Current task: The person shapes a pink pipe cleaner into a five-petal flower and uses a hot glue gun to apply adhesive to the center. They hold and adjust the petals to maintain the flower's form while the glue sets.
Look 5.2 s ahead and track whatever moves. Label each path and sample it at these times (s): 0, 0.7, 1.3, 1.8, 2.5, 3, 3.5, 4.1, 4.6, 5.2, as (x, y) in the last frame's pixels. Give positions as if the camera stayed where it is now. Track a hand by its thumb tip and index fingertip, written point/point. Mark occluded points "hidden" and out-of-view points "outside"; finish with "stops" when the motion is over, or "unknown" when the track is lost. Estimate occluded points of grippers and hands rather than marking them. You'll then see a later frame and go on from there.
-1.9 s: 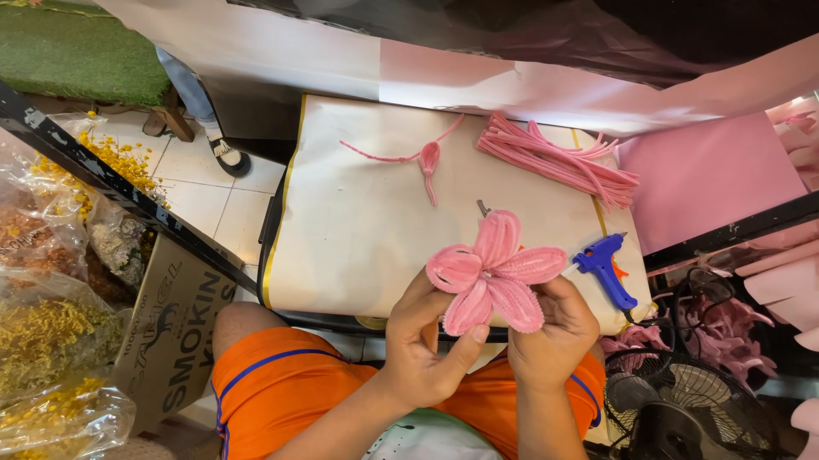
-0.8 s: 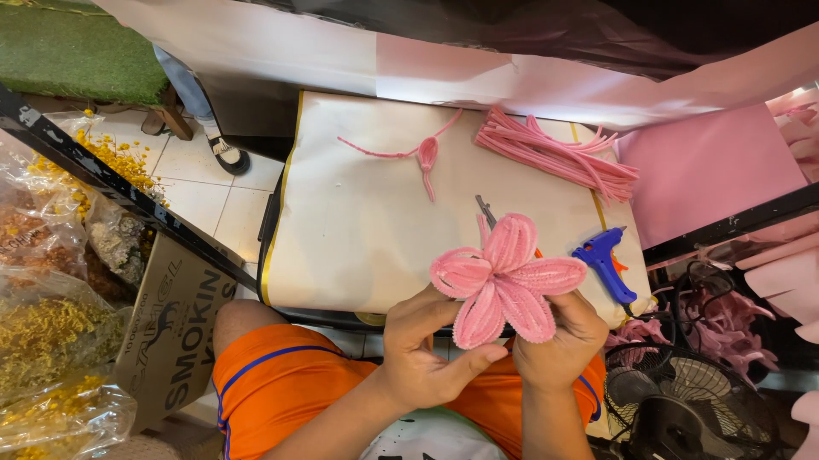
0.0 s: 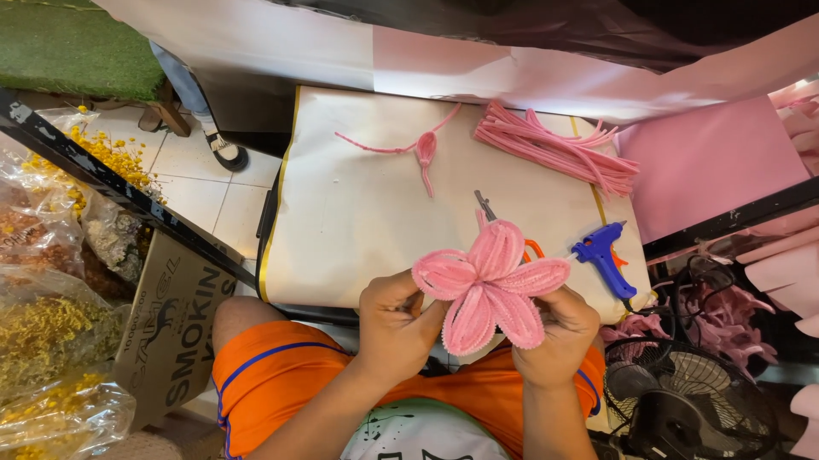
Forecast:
pink five-petal pipe cleaner flower: (482, 282) (485, 284) (473, 266) (448, 242) (453, 235) (455, 227) (459, 228) stops
blue hot glue gun: (601, 252) (601, 252) (601, 252) (599, 245) (612, 240) (567, 293) (544, 298) (545, 300) stops
left hand: (453, 288)/(432, 316) (457, 293)/(457, 311) (473, 293)/(470, 280) (446, 267)/(454, 262) (448, 262)/(462, 255) (452, 252)/(462, 232) (456, 255)/(458, 226) (459, 260)/(450, 228) stops
right hand: (493, 302)/(516, 275) (495, 301)/(516, 278) (490, 286)/(503, 263) (589, 239)/(593, 226) (607, 260)/(621, 245) (554, 312)/(547, 296) (536, 318)/(525, 307) (537, 319)/(527, 308) stops

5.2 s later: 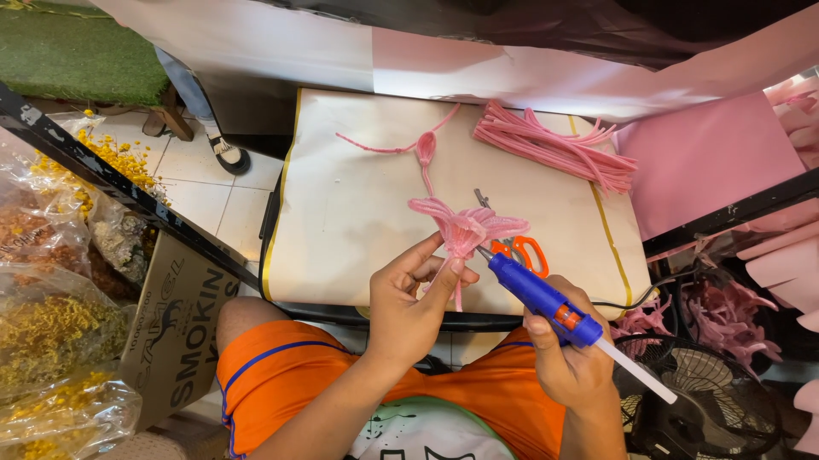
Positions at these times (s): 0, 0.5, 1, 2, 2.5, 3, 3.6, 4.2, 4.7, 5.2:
pink five-petal pipe cleaner flower: (463, 229) (464, 230) (463, 230) (463, 230) (464, 229) (451, 227) (439, 224) (454, 230) (472, 276) (489, 291)
blue hot glue gun: (543, 299) (551, 300) (558, 300) (544, 301) (546, 299) (650, 265) (543, 239) (530, 235) stops
left hand: (461, 262)/(450, 227) (462, 264)/(450, 229) (459, 263)/(450, 230) (459, 262)/(450, 230) (460, 263)/(451, 230) (446, 259)/(438, 229) (438, 254)/(427, 223) (454, 264)/(437, 227) (473, 298)/(461, 273) (481, 312)/(470, 288)
right hand: (537, 319)/(529, 298) (541, 319)/(534, 303) (547, 318)/(541, 304) (535, 319)/(523, 309) (537, 316)/(530, 306) (625, 272)/(628, 275) (539, 272)/(563, 246) (530, 260)/(540, 245) (479, 307)/(518, 266) (498, 297)/(521, 297)

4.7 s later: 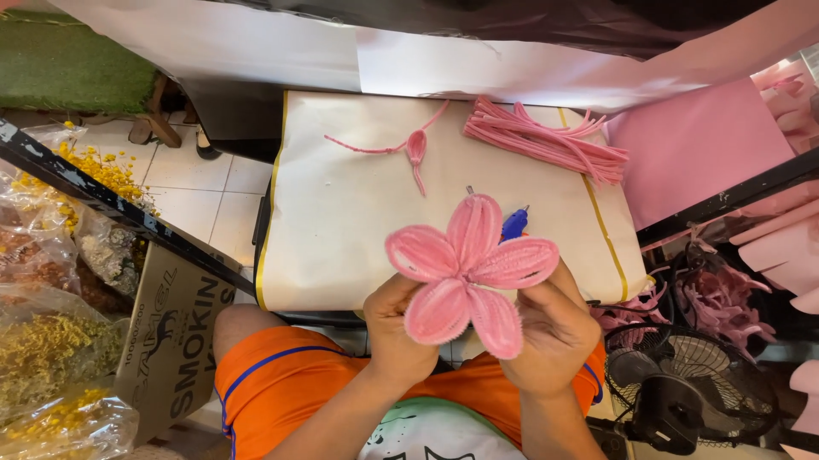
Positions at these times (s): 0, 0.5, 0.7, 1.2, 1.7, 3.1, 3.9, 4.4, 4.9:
pink five-petal pipe cleaner flower: (465, 276) (482, 290) (488, 293) (498, 306) (500, 308) (485, 303) (484, 311) (493, 304) (490, 294)
left hand: (467, 297)/(453, 272) (475, 311)/(463, 288) (481, 315)/(472, 290) (468, 310)/(472, 302) (474, 312)/(475, 305) (460, 311)/(462, 305) (461, 316)/(463, 307) (469, 310)/(474, 301) (464, 299)/(472, 290)
right hand: (472, 307)/(510, 264) (491, 296)/(514, 296) (498, 298)/(518, 289) (504, 312)/(522, 302) (505, 314)/(525, 302) (496, 311)/(509, 280) (495, 319)/(512, 294) (501, 315)/(519, 291) (493, 310)/(515, 289)

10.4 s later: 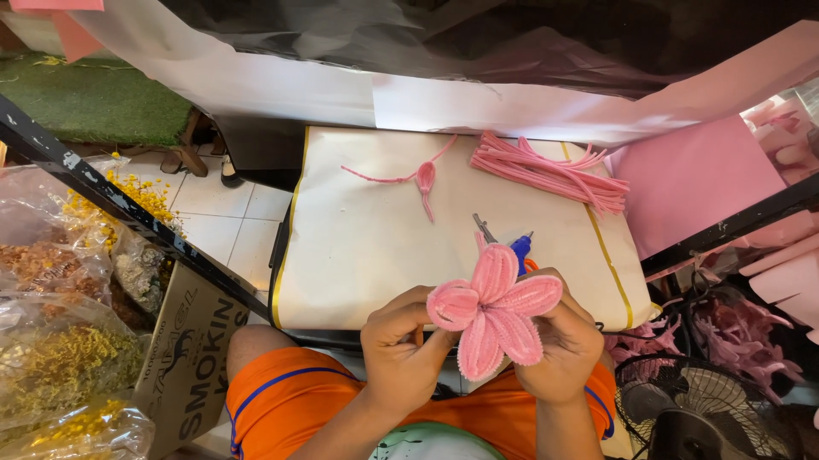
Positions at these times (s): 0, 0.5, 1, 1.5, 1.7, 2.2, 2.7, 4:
pink five-petal pipe cleaner flower: (482, 307) (477, 304) (477, 301) (480, 303) (479, 305) (476, 305) (485, 308) (488, 290)
left hand: (465, 316)/(465, 314) (464, 314)/(462, 311) (464, 311)/(461, 308) (465, 311)/(464, 312) (464, 312)/(464, 312) (463, 315)/(462, 312) (463, 315)/(465, 301) (473, 315)/(470, 331)
right hand: (492, 317)/(503, 301) (484, 318)/(497, 297) (485, 313)/(498, 297) (488, 314)/(502, 298) (488, 317)/(501, 298) (482, 320)/(498, 302) (484, 325)/(507, 313) (506, 307)/(501, 294)

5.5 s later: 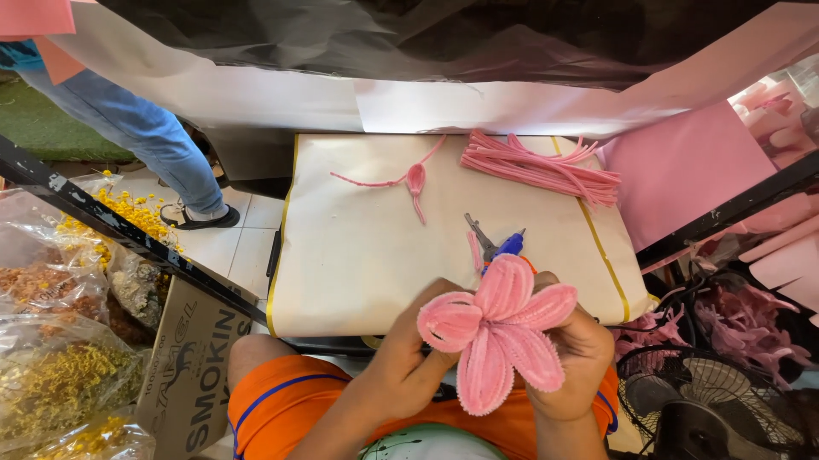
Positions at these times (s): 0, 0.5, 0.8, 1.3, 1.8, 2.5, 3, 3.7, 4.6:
pink five-petal pipe cleaner flower: (488, 322) (478, 313) (484, 312) (489, 314) (489, 312) (493, 309) (507, 301) (557, 270) (477, 318)
left hand: (463, 331)/(475, 329) (456, 323)/(462, 310) (462, 325)/(468, 314) (467, 326)/(474, 315) (459, 321)/(472, 308) (471, 315)/(476, 309) (474, 310)/(470, 290) (417, 284)/(417, 281) (430, 332)/(429, 295)
right hand: (494, 331)/(506, 321) (487, 338)/(503, 317) (486, 336)/(505, 313) (488, 334)/(509, 314) (486, 328)/(505, 310) (502, 324)/(515, 308) (516, 316)/(530, 301) (548, 291)/(553, 294) (496, 331)/(504, 316)

